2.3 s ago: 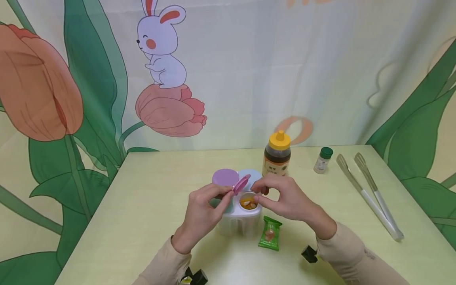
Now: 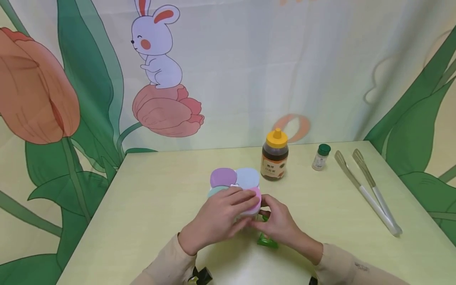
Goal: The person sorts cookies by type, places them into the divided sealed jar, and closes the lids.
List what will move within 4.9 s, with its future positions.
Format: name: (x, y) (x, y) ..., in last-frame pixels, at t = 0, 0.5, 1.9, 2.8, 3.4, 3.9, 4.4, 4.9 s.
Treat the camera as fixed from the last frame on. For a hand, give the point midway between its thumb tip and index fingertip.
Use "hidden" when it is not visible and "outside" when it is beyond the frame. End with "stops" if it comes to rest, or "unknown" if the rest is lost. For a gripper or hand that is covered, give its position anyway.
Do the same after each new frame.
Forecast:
left hand: (253, 204) (254, 205) (228, 191) (214, 180) (222, 187) (220, 187) (219, 193) (220, 199)
right hand: (248, 205) (248, 205) (248, 209) (248, 210) (249, 210) (249, 206) (253, 201) (257, 188)

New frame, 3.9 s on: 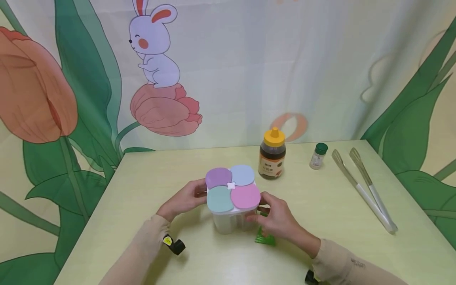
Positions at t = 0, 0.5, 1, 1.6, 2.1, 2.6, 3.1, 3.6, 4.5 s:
left hand: (218, 186) (217, 192) (218, 197) (222, 202) (224, 203) (224, 203) (222, 204) (213, 193) (225, 187)
right hand: (247, 205) (250, 199) (254, 187) (252, 186) (251, 182) (251, 181) (254, 185) (258, 198) (262, 209)

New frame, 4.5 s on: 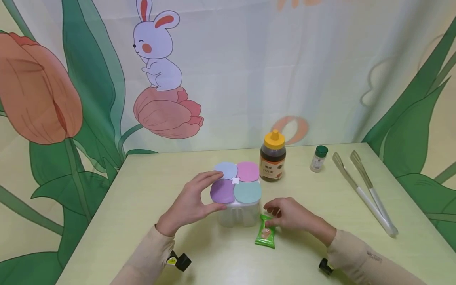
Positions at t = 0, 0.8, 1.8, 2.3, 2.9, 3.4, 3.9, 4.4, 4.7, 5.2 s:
green cookie packet: (266, 231) (267, 231) (266, 232) (266, 231) (267, 228) (266, 225) (268, 222) (270, 218) (272, 214) (276, 206)
left hand: (225, 188) (240, 193) (245, 197) (242, 194) (239, 188) (237, 185) (237, 184) (237, 183) stops
right hand: (262, 211) (261, 216) (260, 219) (259, 218) (261, 215) (262, 212) (262, 209) (266, 206) (268, 203) (271, 195)

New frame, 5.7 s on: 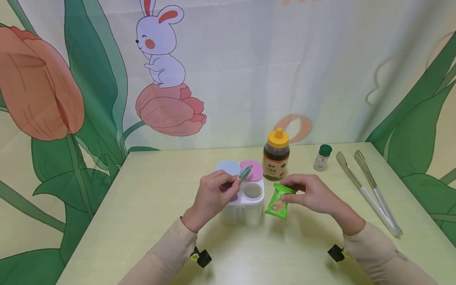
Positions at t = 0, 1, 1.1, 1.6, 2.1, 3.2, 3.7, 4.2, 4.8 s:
green cookie packet: (280, 200) (280, 193) (279, 193) (274, 189) (271, 186) (258, 180) (256, 182) (256, 182) (255, 185)
right hand: (275, 190) (275, 182) (275, 181) (272, 178) (269, 176) (257, 172) (254, 174) (254, 176) (253, 179)

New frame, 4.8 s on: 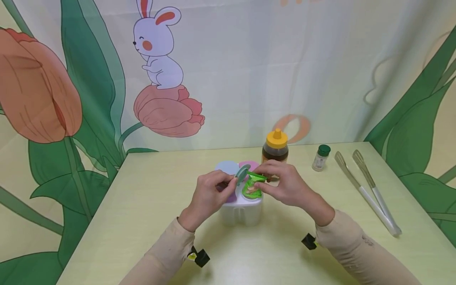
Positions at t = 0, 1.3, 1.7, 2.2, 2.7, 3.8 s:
green cookie packet: (254, 186) (247, 192) (249, 214) stops
left hand: (236, 179) (236, 180) (237, 180) (239, 180) (242, 183) (248, 195)
right hand: (251, 179) (250, 195) (252, 195) (254, 194) (256, 188) (252, 197)

